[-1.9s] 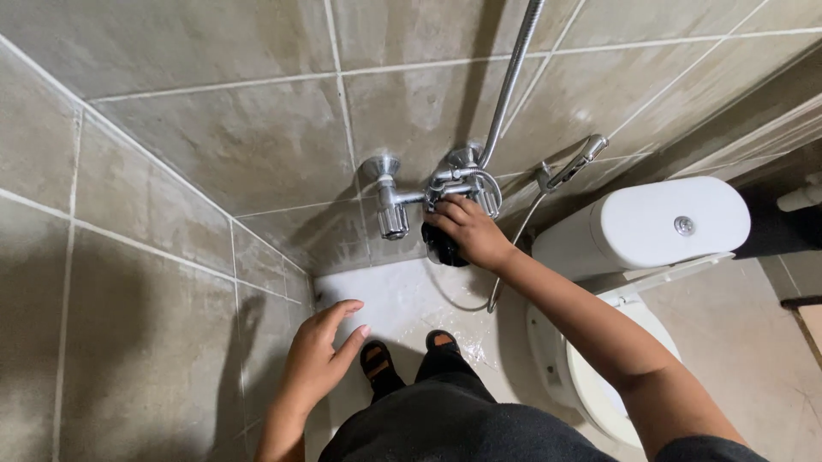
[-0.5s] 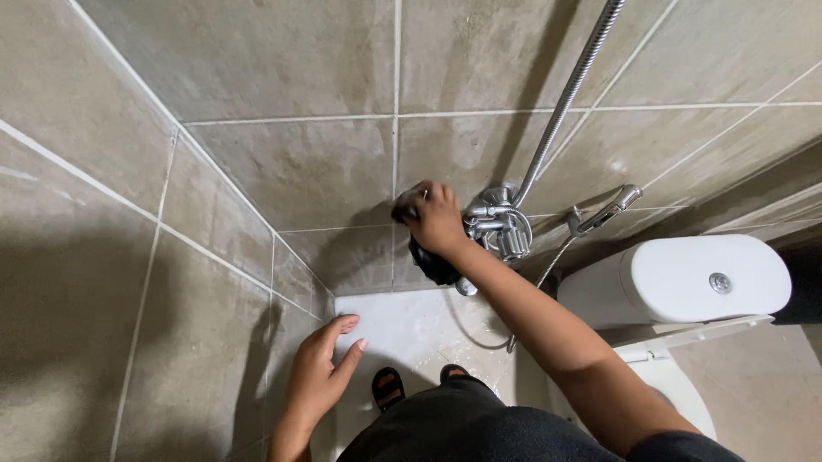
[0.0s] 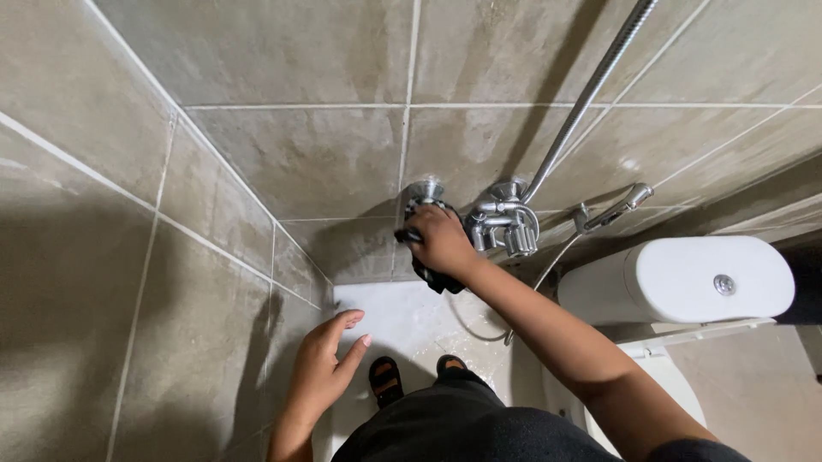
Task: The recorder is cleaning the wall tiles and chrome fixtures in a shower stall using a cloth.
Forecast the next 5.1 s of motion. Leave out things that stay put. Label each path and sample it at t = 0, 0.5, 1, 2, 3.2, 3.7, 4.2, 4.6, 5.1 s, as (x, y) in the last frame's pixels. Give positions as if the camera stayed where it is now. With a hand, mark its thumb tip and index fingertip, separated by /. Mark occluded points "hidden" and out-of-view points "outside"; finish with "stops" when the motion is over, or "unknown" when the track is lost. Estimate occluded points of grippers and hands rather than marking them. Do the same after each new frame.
black plaid cloth: (434, 269) (411, 245) (422, 261) (435, 229) (434, 291) (448, 303) (414, 241) (411, 248) (444, 261)
right hand: (409, 245)/(404, 228) (407, 265)/(406, 242) (399, 232)/(429, 178) (402, 265)/(404, 247) (448, 268)/(437, 267) (469, 271)/(446, 280) (400, 252)/(416, 224) (403, 264)/(411, 243) (412, 313)/(422, 297)

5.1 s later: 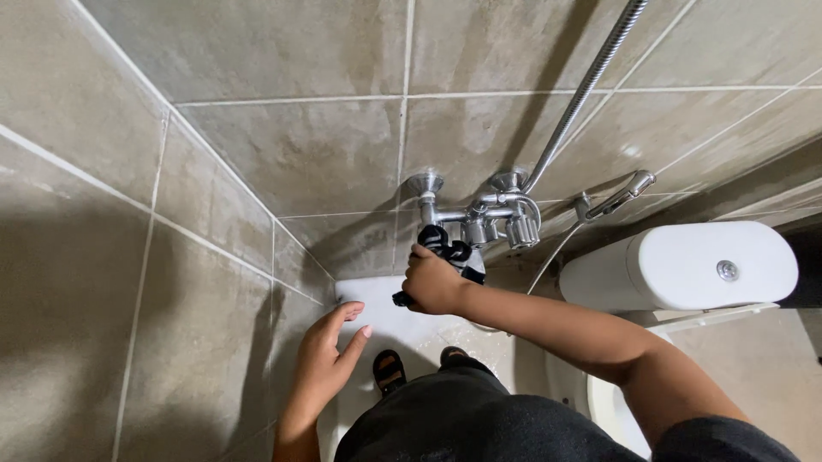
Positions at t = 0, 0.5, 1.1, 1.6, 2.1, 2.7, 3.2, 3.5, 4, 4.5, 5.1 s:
black plaid cloth: (443, 252) (407, 234) (460, 215) (477, 210) (557, 200) (520, 246) (533, 246) (531, 241) (590, 216) (540, 241) (539, 226)
left hand: (369, 328)/(359, 304) (370, 326)/(359, 302) (394, 321)/(384, 298) (392, 330)/(382, 307) (390, 336)/(377, 313) (480, 321)/(463, 299) (525, 321)/(505, 302) (542, 318)/(520, 299) (522, 321)/(499, 302) (514, 326)/(491, 307) (555, 302)/(535, 281)
right hand: (412, 304)/(422, 288) (394, 242)/(401, 220) (454, 238)/(465, 211) (470, 193)/(487, 187) (589, 175)/(575, 176) (520, 233)/(524, 239) (526, 246)/(518, 234) (527, 226)/(514, 224) (582, 231)/(567, 222) (541, 268)/(547, 223) (540, 258)/(542, 212)

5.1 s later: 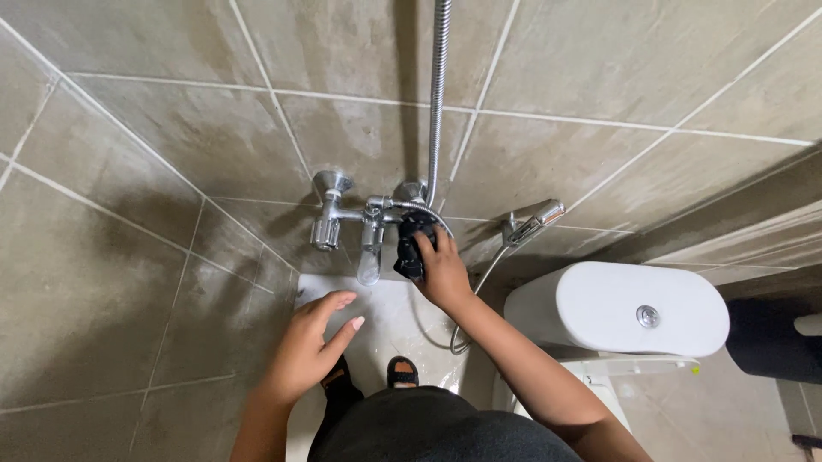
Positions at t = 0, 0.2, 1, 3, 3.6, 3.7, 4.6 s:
black plaid cloth: (412, 244) (415, 244) (626, 29) outside outside outside outside
left hand: (359, 321)/(352, 298) (360, 326)/(353, 303) (368, 313)/(362, 291) (369, 273)/(367, 245) (335, 242)/(338, 214) (338, 239)/(341, 211) (323, 237)/(324, 212)
right hand: (413, 276)/(414, 230) (409, 270)/(424, 223) (652, 2)/(646, 6) outside outside outside outside

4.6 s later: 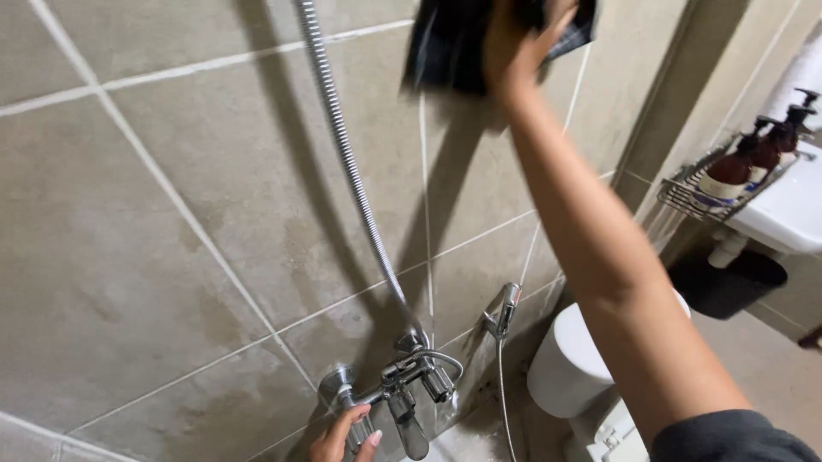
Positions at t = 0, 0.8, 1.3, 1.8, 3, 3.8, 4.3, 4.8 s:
black plaid cloth: (469, 45) (589, 52) (525, 192) (538, 163) (516, 212) (527, 282) (536, 248) (594, 254)
left hand: (374, 433)/(364, 408) (425, 411)/(415, 388) (478, 371)/(464, 351) (489, 376)/(475, 355) (514, 356)/(498, 337) (506, 370)/(489, 354) (507, 358)/(492, 345) (523, 321)/(498, 303)
right hand: (476, 11)/outside (593, 19)/outside (520, 181)/(553, 152) (537, 175)/(530, 142) (514, 215)/(515, 205) (511, 288)/(525, 271) (519, 248)/(552, 242) (603, 231)/(582, 238)

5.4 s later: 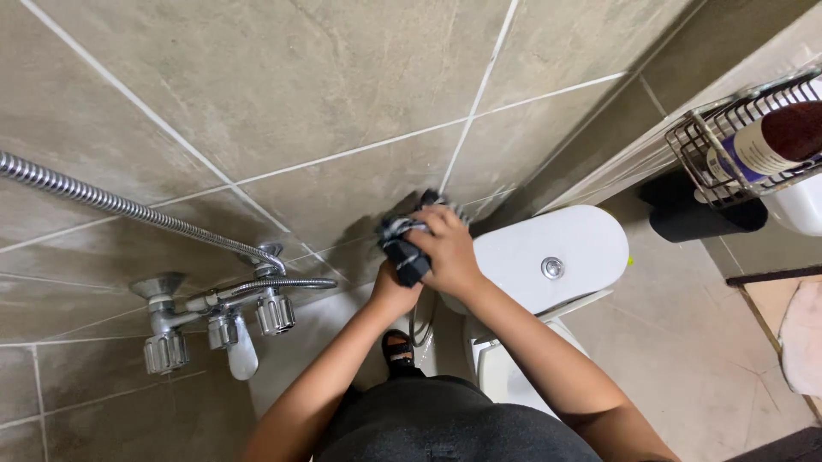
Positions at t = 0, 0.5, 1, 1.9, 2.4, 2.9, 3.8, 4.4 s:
black plaid cloth: (411, 241) (448, 206) (435, 244) (493, 237) (525, 139) (461, 57) hidden hidden
chrome bidet sprayer: (408, 226) (427, 234) (419, 219) (400, 226) (381, 251) (364, 260) stops
left hand: (424, 272)/(422, 256) (435, 253)/(428, 239) (422, 237)/(405, 212) (399, 236)/(390, 210) (384, 265)/(372, 239) (355, 300)/(349, 261) (327, 272)/(322, 237) (280, 255)/(270, 221)
right hand: (413, 256)/(409, 235) (466, 190)/(436, 200) (447, 244)/(402, 247) (536, 223)/(498, 234) (552, 124)/(537, 109) unknown

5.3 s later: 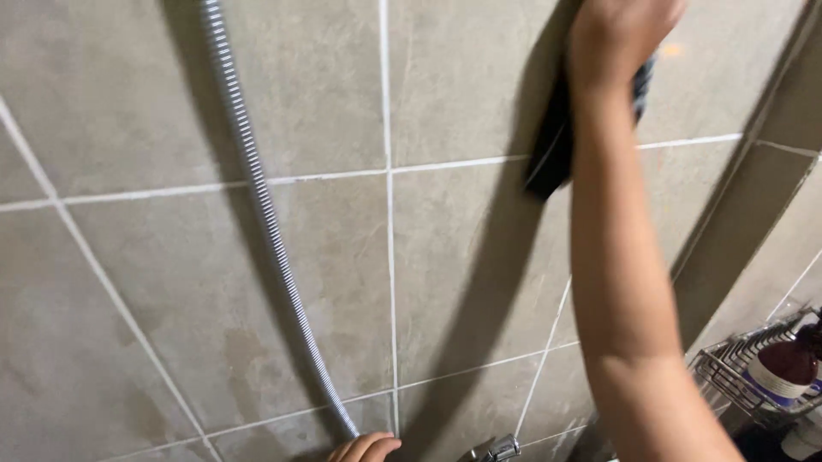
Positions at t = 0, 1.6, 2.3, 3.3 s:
black plaid cloth: (559, 135) hidden (535, 359) (493, 285)
left hand: (385, 452)/(392, 439) outside/(432, 457) outside outside

